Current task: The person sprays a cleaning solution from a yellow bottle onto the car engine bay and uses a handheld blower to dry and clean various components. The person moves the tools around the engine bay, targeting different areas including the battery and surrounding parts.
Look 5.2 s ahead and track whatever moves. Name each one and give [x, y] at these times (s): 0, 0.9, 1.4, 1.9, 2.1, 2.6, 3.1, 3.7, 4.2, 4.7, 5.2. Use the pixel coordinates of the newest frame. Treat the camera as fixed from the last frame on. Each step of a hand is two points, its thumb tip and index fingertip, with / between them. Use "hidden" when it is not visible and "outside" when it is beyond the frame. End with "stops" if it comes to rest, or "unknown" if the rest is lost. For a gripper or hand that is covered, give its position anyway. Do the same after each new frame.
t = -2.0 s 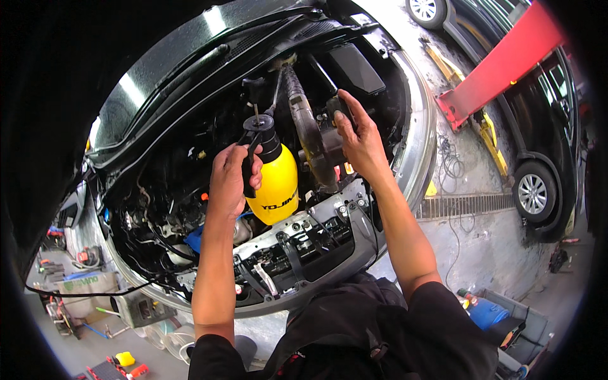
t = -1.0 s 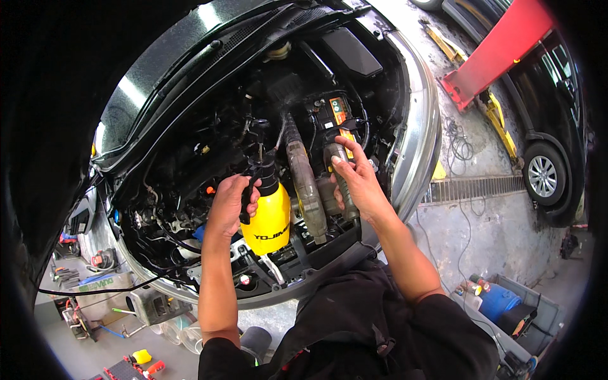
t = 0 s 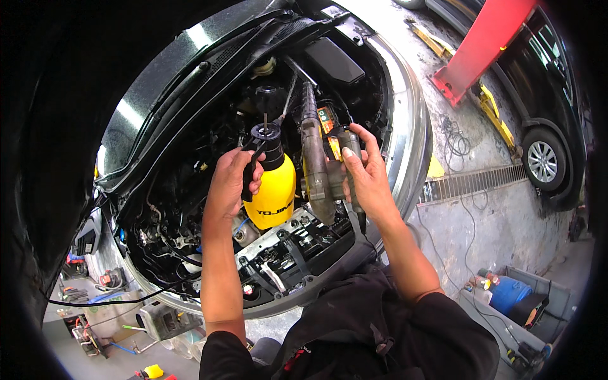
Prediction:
yellow pump spray bottle: [271, 184] [285, 263] [293, 284] [297, 277] [296, 274] [282, 280] [286, 279] [266, 304] [269, 296] [266, 300] [271, 297]
olive-green handheld electric blower: [325, 171] [341, 236] [360, 255] [346, 230] [341, 231] [328, 207] [330, 199] [317, 202] stops
left hand: [250, 151]/[261, 159] [267, 242]/[277, 246] [278, 265]/[286, 267] [280, 253]/[289, 257] [274, 255]/[286, 266] [256, 280]/[271, 284] [291, 293]/[278, 281] [304, 292]/[282, 269] [305, 293]/[283, 269] [307, 294]/[286, 269] [311, 293]/[289, 268]
right hand: [345, 151]/[352, 129] [367, 222]/[369, 197] [391, 251]/[395, 222] [369, 221]/[377, 192] [356, 229]/[372, 192] [354, 198]/[362, 173] [354, 181]/[372, 160] [253, 303]/[242, 300] [259, 286]/[245, 275] [255, 295]/[240, 280] [242, 299]/[245, 286]

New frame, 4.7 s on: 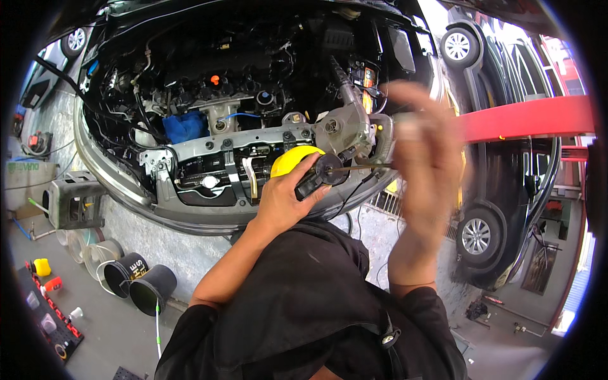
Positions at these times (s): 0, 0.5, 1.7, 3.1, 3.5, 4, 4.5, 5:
yellow pump spray bottle: [302, 169] [309, 168] [302, 163] [299, 164] [298, 166] [317, 166] [309, 170] [330, 165]
olive-green handheld electric blower: [349, 128] [349, 128] [349, 128] [349, 128] [349, 128] [349, 128] [348, 123] [390, 119]
left hand: [327, 191]/[316, 155] [327, 193]/[316, 157] [327, 194]/[316, 162] [327, 194]/[313, 159] [324, 193]/[312, 163] [310, 180]/[298, 149] [279, 173]/[271, 142] [311, 164]/[302, 136]
right hand: [358, 133]/[349, 110] [333, 132]/[334, 124] [311, 143]/[324, 147] [313, 143]/[325, 143] [309, 143]/[318, 146] [365, 122]/[372, 109] [383, 128]/[375, 122] [418, 116]/[419, 109]

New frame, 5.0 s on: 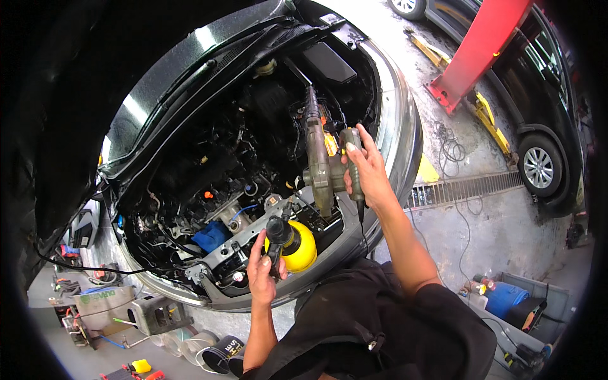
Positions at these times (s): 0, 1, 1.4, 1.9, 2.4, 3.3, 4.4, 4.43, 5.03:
yellow pump spray bottle: [292, 244] [313, 136] [288, 126] [290, 144] [296, 100] [321, 106] [314, 138] [313, 141] [290, 194]
olive-green handheld electric blower: [326, 169] [373, 150] [343, 128] [352, 145] [335, 100] [366, 128] [372, 166] [373, 170] [361, 208]
left hand: [266, 257]/[261, 231] [294, 102]/[298, 87] [270, 85]/[271, 76] [273, 105]/[279, 95] [284, 61]/[285, 53] [322, 64]/[330, 57] [323, 96]/[333, 85] [322, 99]/[332, 87] [304, 158]/[319, 143]
right hand: [348, 147]/[359, 127] [402, 126]/[402, 116] [361, 98]/[362, 89] [374, 125]/[377, 109] [350, 74]/[357, 68] [394, 108]/[403, 99] [411, 148]/[420, 135] [416, 153]/[424, 139] [415, 184]/[418, 164]

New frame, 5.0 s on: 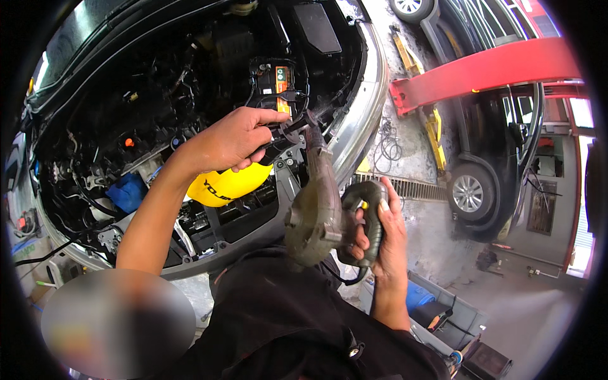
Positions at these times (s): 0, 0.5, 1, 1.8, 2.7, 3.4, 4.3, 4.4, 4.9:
yellow pump spray bottle: [236, 175] [216, 182] [227, 160] [202, 131] [171, 137] [166, 190] [176, 202] [176, 204] [174, 207]
olive-green handheld electric blower: [321, 214] [395, 231] [422, 146] [418, 98] [398, 76] [413, 58] [419, 94] [418, 99] [424, 106]
left hand: [267, 135]/[286, 118] [254, 141]/[278, 123] [269, 110]/[287, 99] [256, 126]/[254, 122] [172, 170]/[166, 136] [162, 241]/[150, 201] [163, 252]/[147, 213] [165, 254]/[147, 214] [165, 258]/[147, 215]
right hand: [387, 204]/[389, 179] [439, 180]/[433, 154] [422, 64]/[409, 52] [387, 24]/[377, 23] [359, 22]/[349, 27] outside [378, 26]/[357, 21] [373, 34]/[354, 30] [388, 70]/[365, 69]

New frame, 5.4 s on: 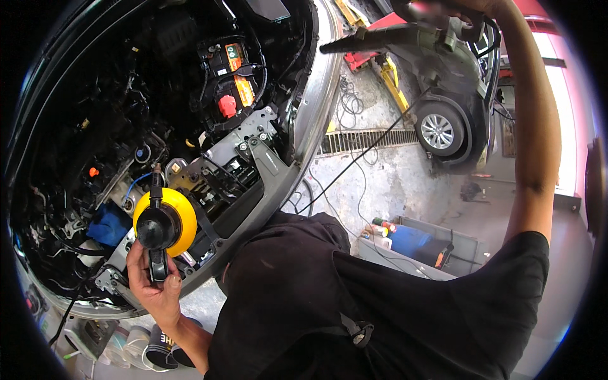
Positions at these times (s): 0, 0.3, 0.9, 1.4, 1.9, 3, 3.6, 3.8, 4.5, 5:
yellow pump spray bottle: [163, 222] [165, 224] [166, 225] [167, 230] [230, 246] [313, 156] [304, 127] [300, 146] [302, 174] [253, 241]
olive-green handheld electric blower: [439, 49] [433, 85] [399, 120] [366, 225] [318, 234] [410, 124] [388, 84] [376, 84] [370, 107] [347, 167]
left hand: [174, 276]/[140, 236] [177, 274]/[142, 235] [181, 272]/[149, 233] [168, 257]/[144, 225] [215, 270]/[196, 226] [296, 128]/[278, 108] [278, 96]/[256, 80] [274, 122]/[251, 104] [287, 159]/[264, 129] [235, 219]/[227, 180]
right hand: [405, 15]/[375, 7] [410, 11]/outside [397, 48]/[375, 35] [402, 202]/[390, 171] [372, 210]/[365, 178] [415, 92]/[392, 81] [392, 58]/[367, 49] [381, 58]/[357, 49] [380, 73]/[356, 59] [367, 128]/[347, 105]

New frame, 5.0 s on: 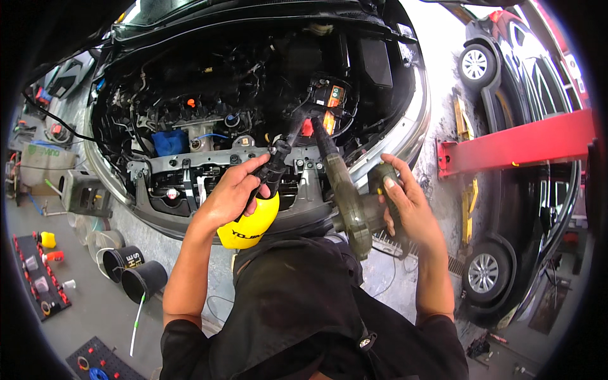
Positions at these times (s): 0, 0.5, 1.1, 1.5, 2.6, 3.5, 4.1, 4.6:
yellow pump spray bottle: [252, 211] [193, 197] [183, 189] [185, 183] [198, 117] [212, 105] [210, 113] [231, 97]
olive-green handheld electric blower: [356, 207] [291, 215] [251, 208] [242, 202] [251, 137] [251, 125] [246, 135] [250, 127]
left hand: [252, 183]/[268, 160] [216, 182]/[225, 173] [190, 186]/[202, 162] [190, 189]/[202, 165] [209, 81]/[222, 77] [236, 79]/[247, 80] [241, 88]/[251, 89] [257, 74]/[270, 75]
right hand: [387, 181]/[383, 160] [341, 203]/[355, 184] [295, 190]/[312, 173] [283, 187]/[302, 173] [282, 119]/[294, 112] [284, 115]/[295, 114] [283, 125]/[292, 125] [284, 125]/[298, 123]

